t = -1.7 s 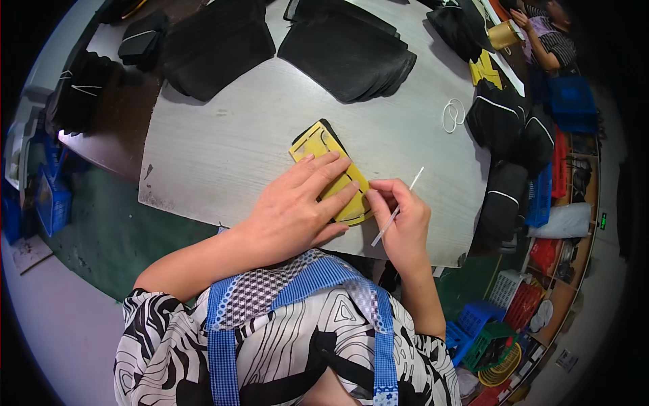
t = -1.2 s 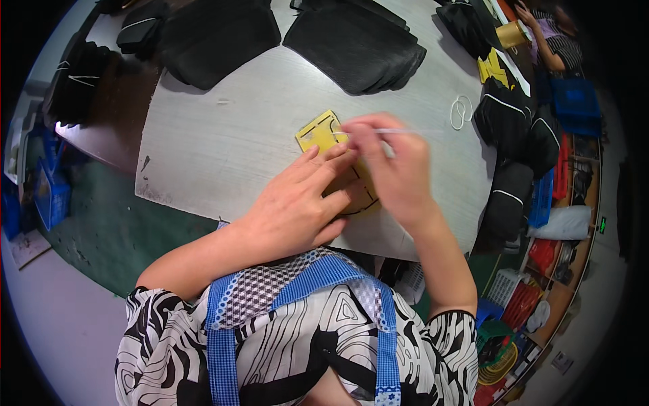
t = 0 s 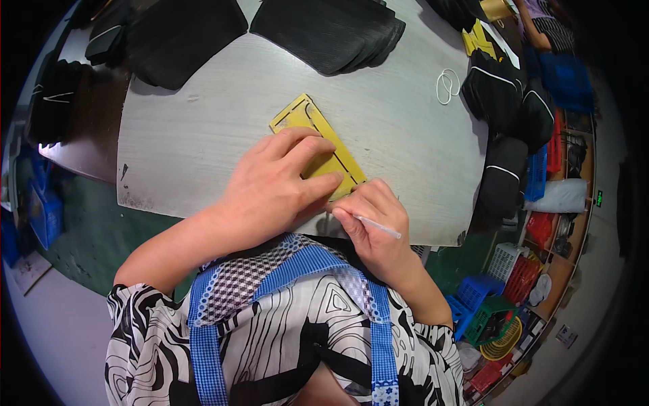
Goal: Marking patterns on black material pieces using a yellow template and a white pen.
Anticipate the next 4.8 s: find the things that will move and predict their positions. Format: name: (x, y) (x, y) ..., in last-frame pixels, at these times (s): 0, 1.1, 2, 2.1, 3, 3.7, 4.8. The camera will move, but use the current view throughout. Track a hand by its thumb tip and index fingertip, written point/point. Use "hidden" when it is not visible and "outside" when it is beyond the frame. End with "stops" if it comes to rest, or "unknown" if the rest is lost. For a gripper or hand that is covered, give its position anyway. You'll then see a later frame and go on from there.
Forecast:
yellow template: (318, 148) (323, 161) (322, 157) (322, 157) (338, 168) (329, 157) (325, 154)
white pen: (371, 222) (387, 200) (342, 92) (353, 94) (380, 190) (392, 197) (407, 189)
black material piece: hidden (325, 156) hidden hidden hidden (424, 146) (424, 146)
left hand: (318, 197)/(336, 178) (331, 219)/(348, 182) (326, 216)/(333, 197) (326, 212)/(332, 196) (324, 195)/(355, 145) (336, 212)/(354, 175) (327, 200)/(341, 181)
right hand: (332, 213)/(338, 209) (366, 184)/(369, 173) (312, 97)/(316, 101) (327, 99)/(330, 100) (359, 175)/(364, 165) (371, 180)/(376, 167) (379, 184)/(379, 186)

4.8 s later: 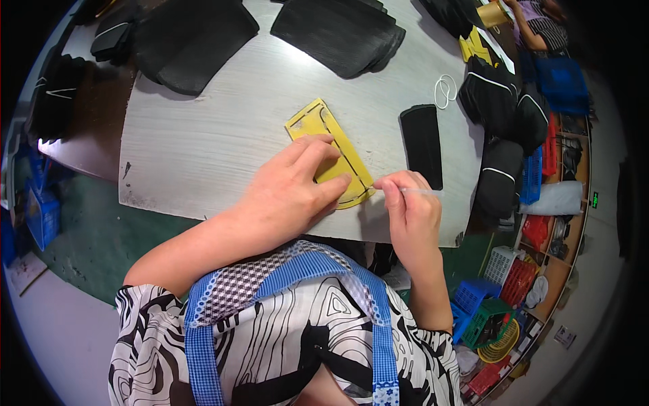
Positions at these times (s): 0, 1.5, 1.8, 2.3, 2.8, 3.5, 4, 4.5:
yellow template: (331, 154) (331, 154) (331, 154) (331, 154) (337, 161) (340, 164) (331, 153) (331, 153)
white pen: (408, 190) (416, 185) (331, 113) (411, 181) (399, 194) (402, 204) (394, 126) (390, 143)
left hand: (329, 200)/(344, 182) (338, 211)/(352, 172) (336, 211)/(350, 187) (333, 200)/(348, 180) (330, 198)/(347, 158) (330, 205)/(348, 179) (332, 195)/(349, 171) (331, 195)/(342, 180)
right hand: (380, 185)/(380, 187) (391, 160)/(402, 142) (302, 120)/(303, 123) (376, 175)/(375, 179) (383, 169)/(382, 163) (378, 183)/(381, 173) (351, 122)/(345, 120) (356, 142)/(355, 147)

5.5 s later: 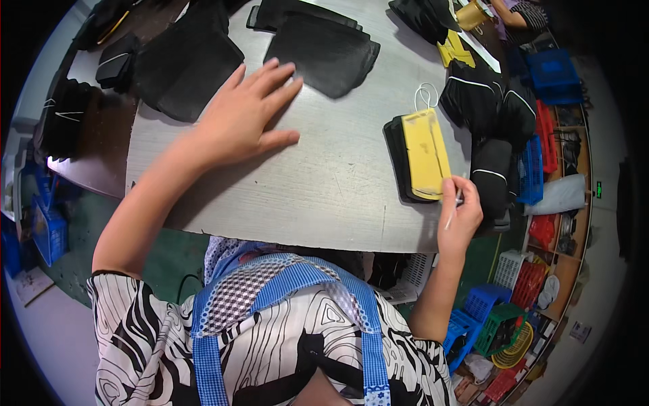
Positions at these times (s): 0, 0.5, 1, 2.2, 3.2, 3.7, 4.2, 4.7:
yellow template: (426, 154) (323, 178) (321, 172) (321, 172) (327, 177) (324, 176) (324, 176) (339, 185)
white pen: (453, 208) (381, 214) (320, 140) (399, 205) (387, 207) (325, 127) (405, 199) (397, 207)
black material piece: (312, 66) (321, 173) hidden hidden (422, 164) stops
left hand: (285, 127)/(297, 72) (326, 217)/(341, 192) (322, 218)/(334, 199) (319, 204)/(331, 185) (328, 213)/(340, 188) (325, 214)/(334, 196) (326, 210)/(336, 190) (328, 202)/(341, 169)
right hand: (449, 181)/(452, 179) (362, 195)/(366, 189) (297, 140)/(301, 145) (367, 207)/(367, 204) (366, 189)/(374, 176) (304, 132)/(306, 135) (379, 195)/(380, 199) (381, 181)/(380, 173)

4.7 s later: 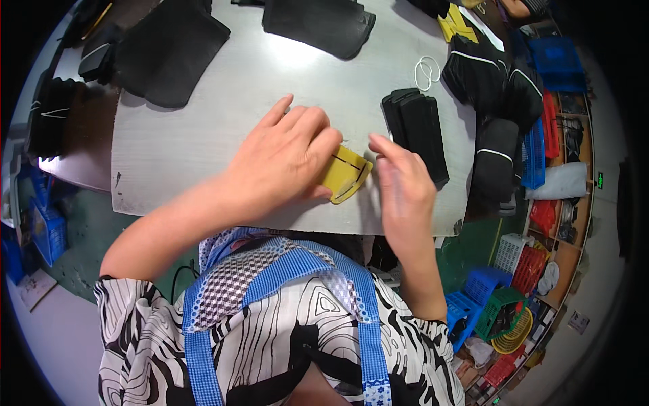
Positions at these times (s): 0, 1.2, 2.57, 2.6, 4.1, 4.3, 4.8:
yellow template: (333, 164) (317, 147) (380, 130) (408, 130) (323, 158) stops
white pen: (396, 188) (388, 123) (431, 182) (447, 189) (378, 147) (407, 192) (378, 210)
black material piece: hidden hidden (380, 135) (405, 134) (434, 141) stops
left hand: (321, 183)/(335, 147) (321, 192)/(330, 166) (306, 116)/(319, 60) (300, 94)/(307, 34) (318, 200)/(324, 181) (317, 198)/(335, 176) (315, 190)/(321, 179)
right hand: (378, 159)/(377, 150) (351, 117)/(343, 121) (410, 162)/(415, 155) (434, 158)/(437, 155) (344, 146)/(343, 149) (374, 184)/(374, 188) (345, 201)/(347, 203)

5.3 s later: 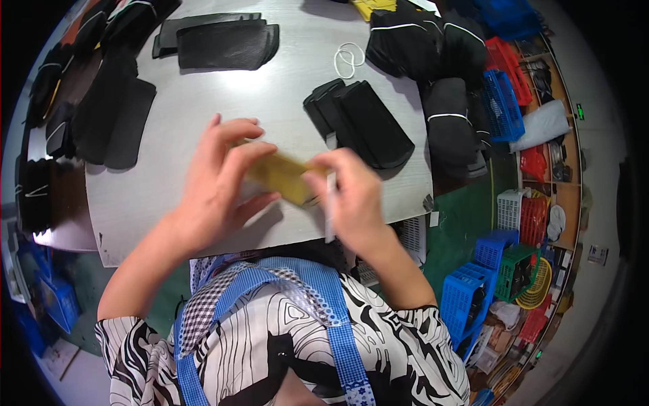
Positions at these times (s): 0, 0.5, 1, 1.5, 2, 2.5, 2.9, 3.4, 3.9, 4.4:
yellow template: (284, 175) (372, 109) (332, 118) (257, 174) (257, 174) (257, 174) (269, 181) (385, 118) (273, 172) (274, 171)
white pen: (331, 193) (416, 141) (403, 160) (337, 174) (245, 108) (351, 182) (340, 186) (439, 166) (351, 185) (259, 108)
black material piece: (286, 180) (382, 101) (377, 109) (377, 109) (377, 109) (377, 109) (377, 109) hidden hidden hidden
black material piece: hidden (226, 52) (256, 160) hidden hidden hidden hidden hidden (375, 111) (375, 111)
black material piece: hidden hidden (228, 52) (228, 52) (228, 52) (228, 52) (228, 52) (260, 129) (269, 169) hidden
left hand: (270, 195)/(277, 151) (358, 186)/(371, 150) (249, 231)/(248, 184) (275, 216)/(279, 185) (272, 217)/(273, 204) (270, 212)/(278, 188) (268, 197)/(269, 174) (237, 195)/(240, 135) (284, 213)/(290, 184) (285, 210)/(282, 198)
right hand: (306, 181)/(315, 163) (403, 119)/(404, 119) (378, 141)/(369, 136) (307, 163)/(317, 138) (226, 129)/(232, 127) (320, 186)/(323, 187) (309, 168)/(309, 160) (421, 143)/(420, 139) (322, 172)/(333, 151) (239, 124)/(246, 123)

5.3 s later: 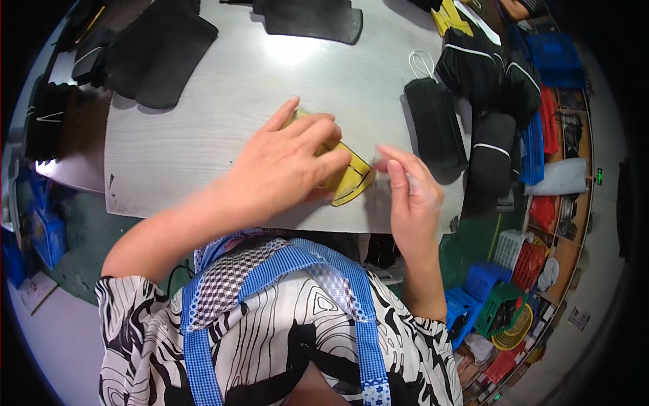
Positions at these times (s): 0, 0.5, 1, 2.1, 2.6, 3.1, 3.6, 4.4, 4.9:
yellow template: (332, 160) (457, 137) (323, 161) (323, 158) (338, 168) (416, 138) (318, 154) (318, 154) (326, 160)
white pen: (414, 193) (482, 193) (395, 188) (409, 206) (379, 184) (459, 193) (400, 174) (395, 170) (408, 188)
black material piece: (313, 22) (330, 106) (329, 154) hidden hidden (440, 125) stops
black material piece: hidden (303, 3) (303, 3) (303, 3) (303, 3) (319, 145) hidden hidden hidden
left hand: (320, 188)/(338, 158) (282, 158)/(305, 97) (326, 198)/(341, 172) (319, 193)/(336, 178) (319, 180)/(344, 138) (283, 210)/(300, 157) (322, 195)/(334, 170) (317, 197)/(327, 178) (320, 189)/(330, 159)
right hand: (378, 168)/(375, 166) (478, 171)/(478, 168) (372, 172)/(379, 162) (378, 195)/(373, 196) (359, 167)/(366, 163) (443, 170)/(439, 164) (370, 160)/(384, 138) (361, 166)/(361, 171) (379, 182)/(377, 172)

